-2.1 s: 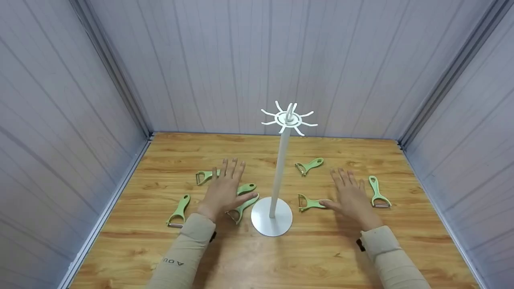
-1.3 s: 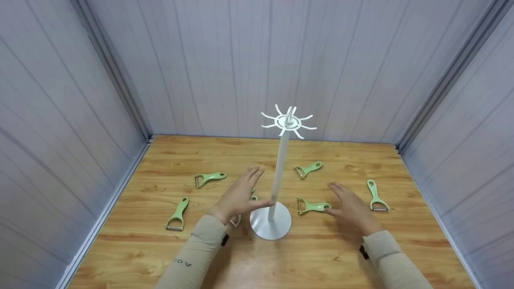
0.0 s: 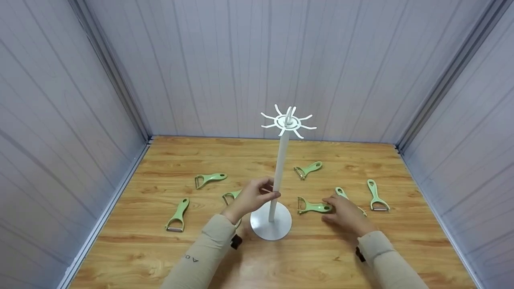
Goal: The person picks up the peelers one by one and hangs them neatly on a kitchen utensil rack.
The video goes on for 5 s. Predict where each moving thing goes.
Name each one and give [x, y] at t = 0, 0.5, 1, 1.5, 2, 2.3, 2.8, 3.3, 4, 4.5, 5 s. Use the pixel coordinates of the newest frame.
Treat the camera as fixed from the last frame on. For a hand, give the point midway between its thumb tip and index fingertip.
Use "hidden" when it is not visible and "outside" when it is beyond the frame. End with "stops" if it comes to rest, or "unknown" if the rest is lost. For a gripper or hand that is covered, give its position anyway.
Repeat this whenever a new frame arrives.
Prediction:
green peeler: [313, 207] [313, 207] [312, 206] [315, 204] [320, 199] [322, 198] [322, 196] [323, 193] [320, 187] [318, 183] [313, 175]
right hand: [319, 207] [318, 209] [318, 212] [321, 205] [323, 199] [323, 196] [322, 195] [319, 197] [314, 190] [311, 188] [308, 182]

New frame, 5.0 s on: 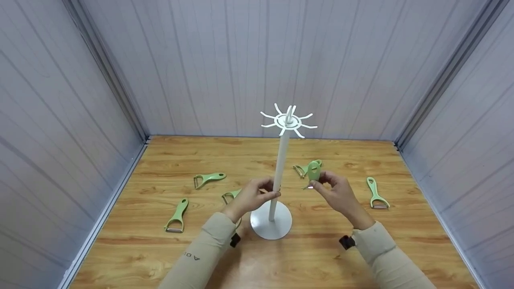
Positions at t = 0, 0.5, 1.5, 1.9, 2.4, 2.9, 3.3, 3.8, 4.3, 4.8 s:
green peeler: [313, 174] [309, 170] [310, 163] [310, 162] [307, 159] [304, 154] [301, 150] [298, 152] [291, 153] [285, 153]
right hand: [308, 181] [304, 175] [306, 169] [304, 167] [302, 165] [299, 159] [297, 154] [294, 158] [286, 159] [280, 158]

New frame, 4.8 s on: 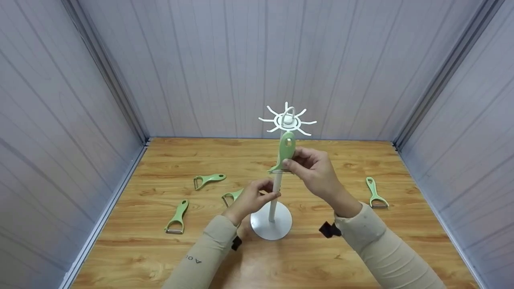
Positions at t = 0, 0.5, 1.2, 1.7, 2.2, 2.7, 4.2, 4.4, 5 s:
right hand: [280, 158] [290, 154] [313, 152] [323, 155] [329, 158] [335, 161] [339, 180] [340, 183] [341, 191]

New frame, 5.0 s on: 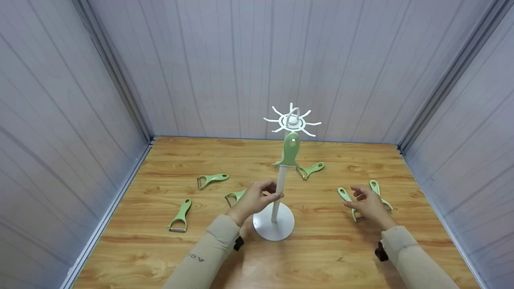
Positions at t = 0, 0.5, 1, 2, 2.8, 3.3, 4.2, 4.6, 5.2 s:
green peeler: [349, 201] [349, 201] [350, 201] [349, 199] [345, 186] [341, 186] [336, 182] [334, 179] [332, 175]
right hand: [345, 193] [344, 197] [343, 199] [346, 198] [343, 182] [339, 183] [333, 179] [330, 175] [327, 172]

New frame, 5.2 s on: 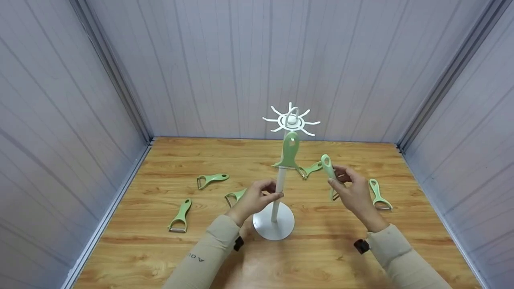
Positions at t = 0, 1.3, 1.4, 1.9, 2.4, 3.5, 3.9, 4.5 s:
green peeler: [331, 174] [326, 165] [326, 163] [322, 156] [316, 151] [300, 153] stops
right hand: [327, 171] [322, 163] [322, 162] [319, 154] [312, 150] [296, 153] [294, 154] [307, 153]

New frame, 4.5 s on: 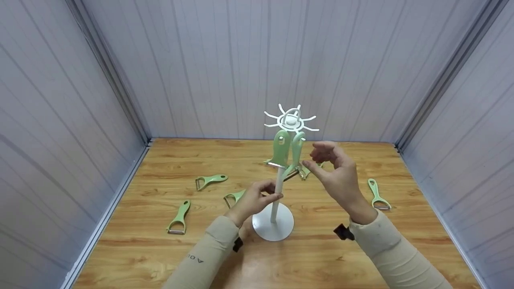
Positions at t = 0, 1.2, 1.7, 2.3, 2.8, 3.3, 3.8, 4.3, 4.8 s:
right hand: [306, 153] [352, 148] [358, 151] [363, 159] [367, 164] [372, 169] [373, 176] [373, 186] [372, 193]

